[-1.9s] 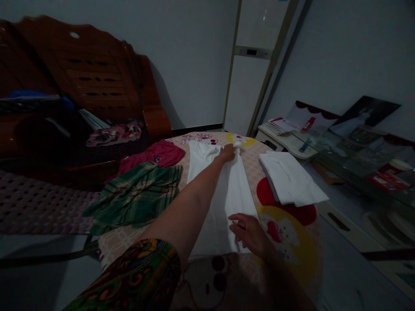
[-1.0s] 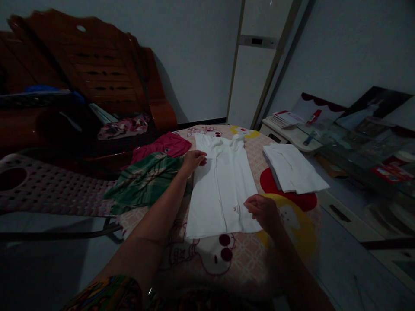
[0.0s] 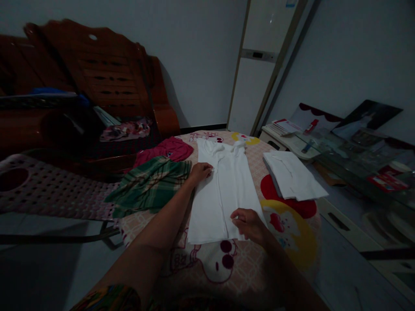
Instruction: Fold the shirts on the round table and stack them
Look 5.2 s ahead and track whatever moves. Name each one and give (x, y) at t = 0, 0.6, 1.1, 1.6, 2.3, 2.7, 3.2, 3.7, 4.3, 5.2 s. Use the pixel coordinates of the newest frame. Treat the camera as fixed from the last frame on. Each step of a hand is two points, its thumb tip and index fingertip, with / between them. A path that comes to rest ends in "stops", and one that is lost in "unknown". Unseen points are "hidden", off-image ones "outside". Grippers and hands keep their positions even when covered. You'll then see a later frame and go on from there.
white T-shirt: (224, 188) (225, 187) (226, 188) (224, 190) (226, 187) (225, 187) (225, 172) (224, 169) stops
left hand: (211, 170)/(214, 169) (229, 162)/(234, 161) (229, 163)/(232, 157) (228, 172)/(232, 166) (219, 237)/(226, 228) (216, 235)/(225, 224) (214, 177)/(220, 178) (210, 170)/(215, 167) (211, 170)/(215, 167) (210, 188)/(210, 182)
right hand: (233, 220)/(231, 221) (233, 218)/(231, 220) (233, 218)/(230, 215) (245, 222)/(241, 218) (250, 236)/(235, 224) (252, 228)/(242, 226) (246, 179)/(241, 177) (238, 168)/(234, 167) (239, 169)/(235, 168) (244, 184)/(237, 179)

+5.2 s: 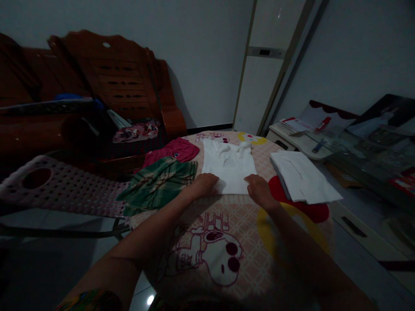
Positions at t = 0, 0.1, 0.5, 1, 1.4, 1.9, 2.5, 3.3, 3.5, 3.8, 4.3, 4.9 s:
white T-shirt: (229, 169) (230, 169) (229, 168) (230, 183) (231, 200) (232, 203) stops
left hand: (216, 189)/(216, 183) (213, 193)/(215, 187) (214, 192)/(219, 186) (207, 212)/(212, 216) (216, 238)/(223, 233) (212, 156)/(214, 155) (211, 158)/(210, 155) (207, 162)/(212, 160) (208, 164)/(213, 161) (209, 165)/(212, 162) (208, 164)/(211, 162) (211, 164)/(218, 159)
right hand: (250, 185)/(244, 180) (252, 192)/(245, 188) (250, 193)/(245, 192) (257, 213)/(253, 215) (254, 230)/(250, 230) (259, 167)/(258, 170) (252, 162)/(251, 162) (234, 166)/(236, 174) (229, 170)/(232, 176) (231, 169)/(229, 171) (224, 168)/(230, 172) (230, 169)/(232, 162)

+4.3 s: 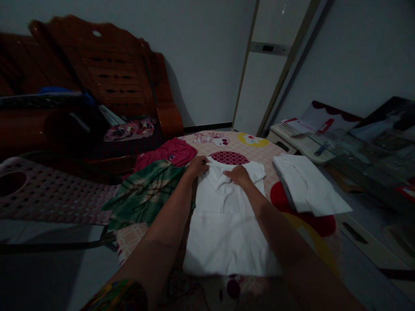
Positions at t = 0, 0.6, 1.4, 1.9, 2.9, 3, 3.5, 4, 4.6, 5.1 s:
left hand: (206, 168)/(209, 165) (209, 167)/(217, 163) (201, 162)/(205, 156) (221, 171)/(225, 170) (227, 173)/(230, 170) (227, 172)/(230, 171) (232, 169)/(235, 168) (233, 173)/(240, 169) (235, 174)/(240, 173) (238, 175)/(242, 173)
right hand: (224, 173)/(230, 177) (230, 174)/(232, 166) (239, 175)/(235, 172) (230, 193)/(228, 196) (233, 206)/(230, 207) (233, 206)/(230, 207) (234, 205)/(230, 207) (231, 206)/(231, 210) (231, 206)/(230, 209) (242, 190)/(242, 192)

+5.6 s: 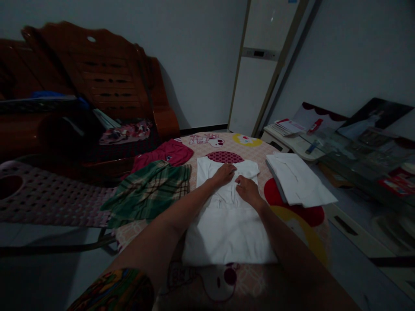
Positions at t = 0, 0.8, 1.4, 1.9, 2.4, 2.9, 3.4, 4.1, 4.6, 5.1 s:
left hand: (233, 173)/(237, 171) (245, 173)/(246, 163) (239, 180)/(242, 166) unknown
right hand: (240, 186)/(236, 183) (250, 194)/(248, 191) (248, 197)/(245, 195) (246, 193)/(243, 190) (237, 195)/(237, 190) (246, 189)/(243, 186) (230, 199)/(231, 199) (254, 168)/(250, 166) (251, 164)/(249, 163) (251, 161)/(248, 160)

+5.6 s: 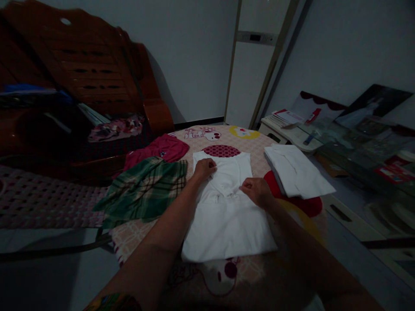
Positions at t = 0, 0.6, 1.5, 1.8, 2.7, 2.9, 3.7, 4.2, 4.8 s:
left hand: (215, 170)/(215, 168) (215, 169)/(215, 168) (201, 151)/(200, 153) (204, 163)/(202, 162) (198, 166)/(200, 166) (198, 166)/(200, 166) (216, 199)/(215, 200) (213, 214)/(209, 207) (215, 210)/(217, 209)
right hand: (240, 186)/(242, 189) (238, 197)/(239, 199) (252, 187)/(250, 189) (252, 189)/(251, 190) (219, 199)/(217, 201) (220, 198)/(219, 200) (243, 209)/(241, 201) (241, 209)/(239, 204) (241, 204)/(238, 201)

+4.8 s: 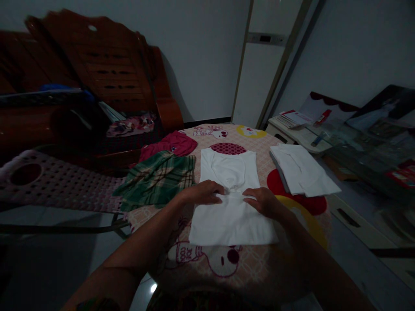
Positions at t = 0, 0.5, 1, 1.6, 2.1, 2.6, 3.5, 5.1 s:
white T-shirt: (231, 194) (231, 182) (230, 179) stops
left hand: (220, 201)/(222, 201) (217, 163)/(219, 161) (217, 155)/(218, 152) (224, 171)/(221, 161) (214, 176)/(215, 166) (200, 184)/(201, 175) (204, 198)/(205, 181) (206, 155)/(200, 148)
right hand: (245, 198)/(242, 195) (243, 163)/(241, 162) (240, 155)/(240, 154) (238, 169)/(238, 161) (239, 190)/(234, 185) (262, 194)/(262, 190) (262, 199)/(259, 191) unknown

